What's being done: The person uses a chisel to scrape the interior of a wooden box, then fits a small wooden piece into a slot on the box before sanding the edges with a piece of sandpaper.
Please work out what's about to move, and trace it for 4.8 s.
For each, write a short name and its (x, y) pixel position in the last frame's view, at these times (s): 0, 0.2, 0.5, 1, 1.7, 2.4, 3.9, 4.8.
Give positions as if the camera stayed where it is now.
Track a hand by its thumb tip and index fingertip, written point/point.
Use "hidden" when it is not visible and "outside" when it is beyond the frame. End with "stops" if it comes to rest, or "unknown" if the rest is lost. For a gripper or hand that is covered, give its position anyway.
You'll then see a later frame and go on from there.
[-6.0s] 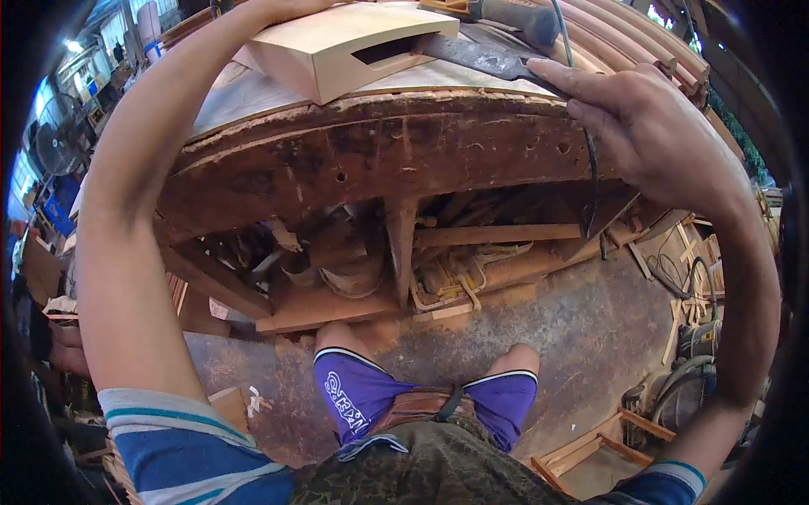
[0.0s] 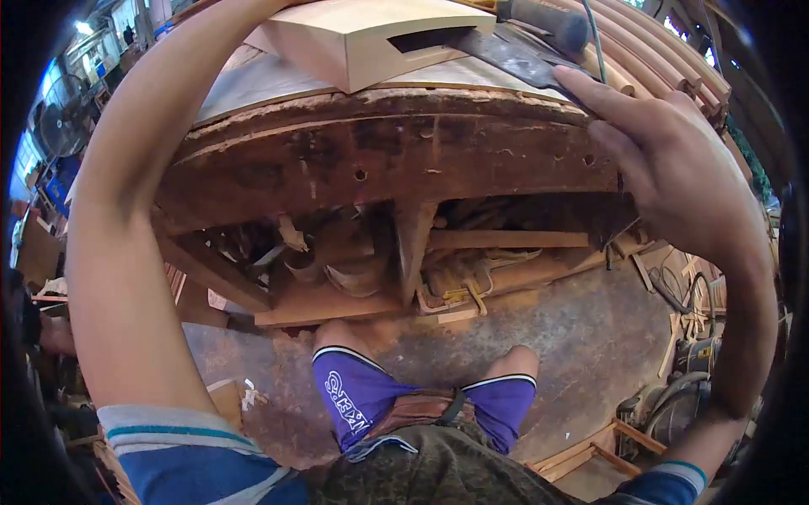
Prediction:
pale wooden box with a slot: hidden hidden (371, 31) (447, 20) (447, 20) (447, 20) (387, 3) (382, 24)
wide steel chisel with dark handle: hidden hidden (635, 264) (578, 387) (567, 386) (544, 368) (513, 134) (509, 116)

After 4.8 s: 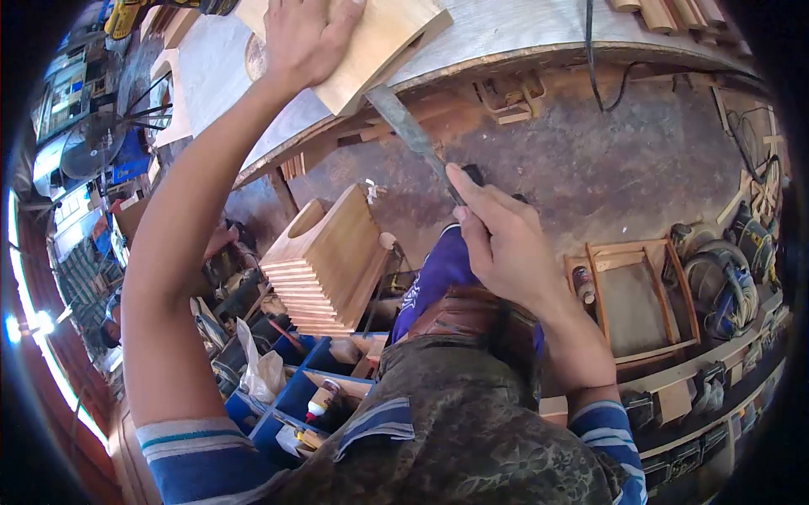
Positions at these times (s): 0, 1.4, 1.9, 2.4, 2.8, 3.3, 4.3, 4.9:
right hand: (466, 213)/(453, 166) (458, 213)/(443, 170) (459, 215)/(445, 172) (458, 214)/(444, 170) (469, 211)/(452, 163) (469, 213)/(452, 164) (473, 202)/(454, 155) (472, 197)/(454, 151)

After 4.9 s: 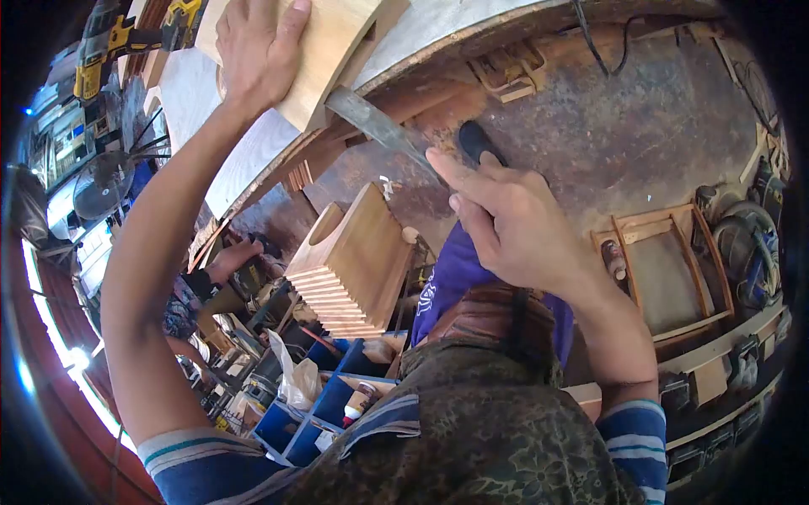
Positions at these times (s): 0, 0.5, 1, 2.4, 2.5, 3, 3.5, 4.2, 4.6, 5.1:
wide steel chisel with dark handle: (416, 155) (419, 157) (413, 152) (411, 154) (406, 150) (404, 152) (400, 142) (404, 143) (423, 145) (425, 128)
right hand: (465, 200)/(435, 150) (462, 197)/(432, 147) (457, 194)/(428, 146) (455, 205)/(431, 152) (453, 204)/(429, 151) (444, 194)/(421, 143) (449, 189)/(419, 140) (450, 187)/(422, 138) (475, 197)/(444, 149) (485, 186)/(442, 132)

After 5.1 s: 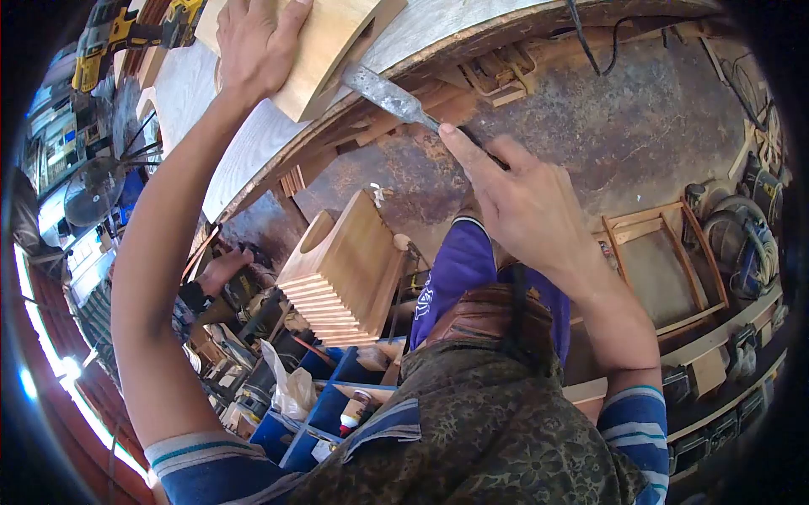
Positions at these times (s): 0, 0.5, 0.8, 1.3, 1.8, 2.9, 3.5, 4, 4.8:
pale wooden box with a slot: (307, 38) (306, 40) (309, 38) (308, 36) (308, 38) (300, 22) (244, 10) (241, 10) hidden
wide steel chisel with dark handle: (430, 122) (429, 113) (417, 116) (410, 152) (404, 148) (447, 157) (513, 15) outside outside
left hand: (299, 2)/outside (300, 3)/outside (299, 2)/outside (298, 0)/outside outside outside (369, 126)/(333, 75) (332, 113)/(311, 81) (121, 172)/(69, 201)
right hand: (487, 179)/(447, 126) (488, 171)/(445, 117) (466, 177)/(432, 119) (451, 198)/(432, 147) (447, 190)/(424, 138) (486, 208)/(467, 153) (563, 81)/(560, 17) outside unknown

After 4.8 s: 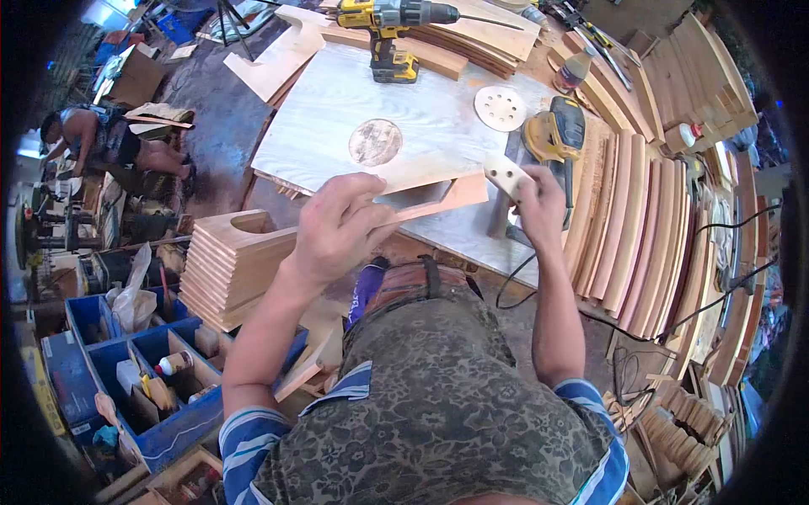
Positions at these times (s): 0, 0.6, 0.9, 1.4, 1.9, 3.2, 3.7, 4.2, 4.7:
pale wooden box with a slot: (417, 187) (380, 168) (378, 179) (351, 154) (387, 167) (388, 171) (390, 173) stops
folded piece of sandpaper: (508, 175) (483, 239) (422, 226) (408, 249) (416, 243) (412, 240) (415, 239) (412, 243) (411, 245)
left hand: (389, 221)/(382, 210) (392, 219)/(378, 165) (390, 231)/(386, 186) (383, 221)/(392, 212) (392, 223)/(415, 206) (392, 225)/(416, 208) stops
right hand: (521, 182)/(518, 177) (474, 255)/(472, 232) (436, 261)/(414, 222) (392, 252)/(396, 233) (409, 255)/(410, 232) (406, 248)/(410, 228) (410, 257)/(409, 235) (406, 266)/(404, 237) (412, 265)/(413, 237)

